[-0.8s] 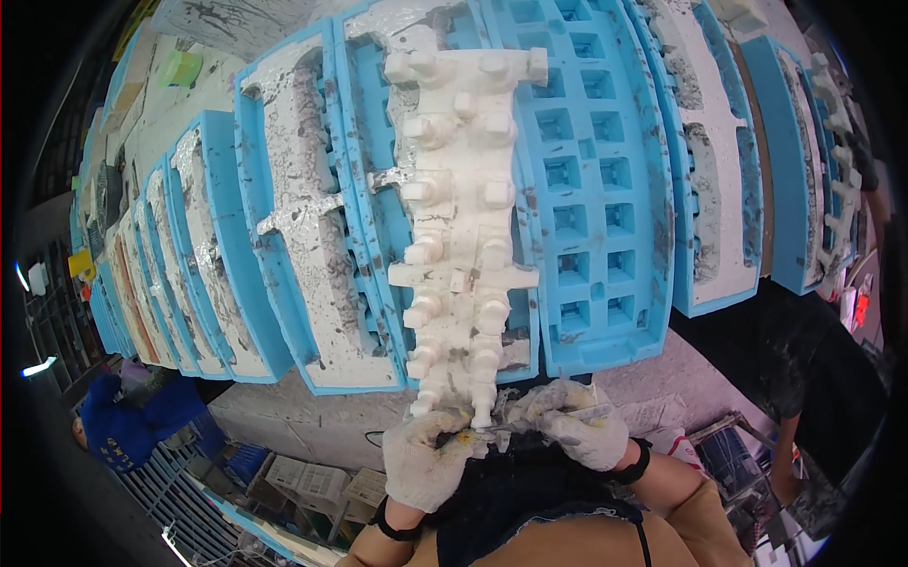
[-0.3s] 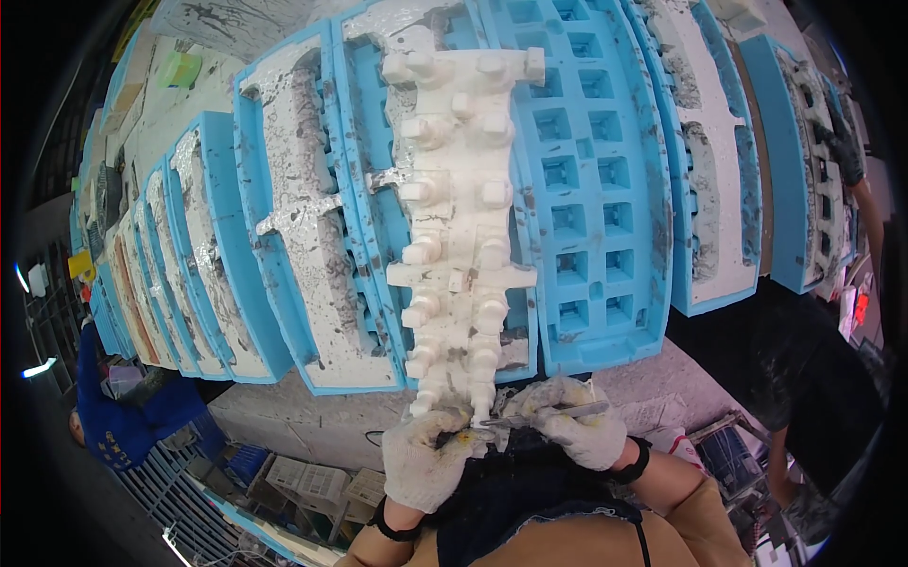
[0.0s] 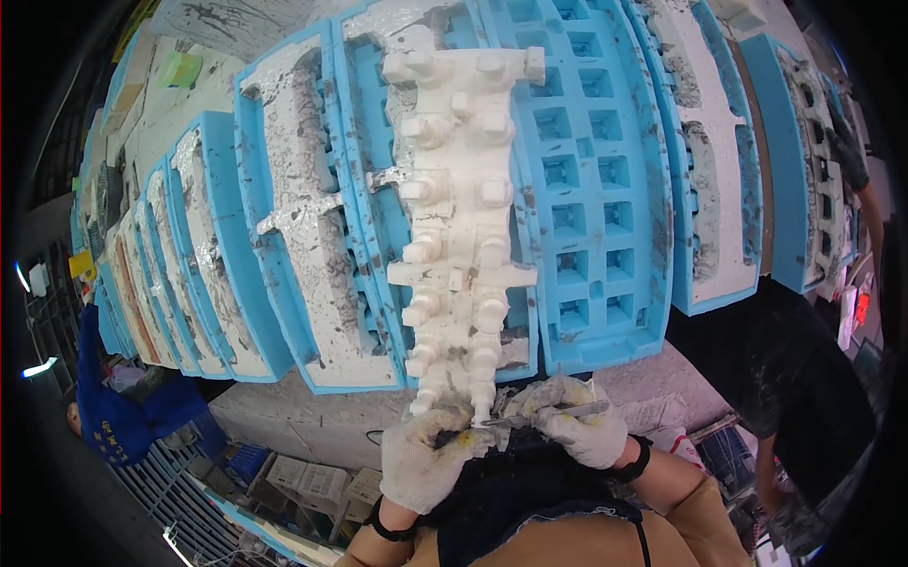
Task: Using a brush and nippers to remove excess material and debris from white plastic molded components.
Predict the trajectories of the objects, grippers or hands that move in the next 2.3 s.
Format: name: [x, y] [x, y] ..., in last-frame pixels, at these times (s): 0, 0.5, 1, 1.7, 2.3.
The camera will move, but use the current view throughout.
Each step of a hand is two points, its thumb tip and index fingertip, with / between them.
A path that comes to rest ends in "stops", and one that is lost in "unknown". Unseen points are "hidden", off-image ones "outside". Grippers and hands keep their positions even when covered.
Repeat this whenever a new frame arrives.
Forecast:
slim metal trimming knife: [546, 414] [540, 425] [568, 414] [547, 407] [547, 409]
right hand: [539, 418]/[521, 407] [538, 428]/[523, 416] [572, 411]/[555, 403] [538, 401]/[519, 396] [535, 405]/[514, 398]

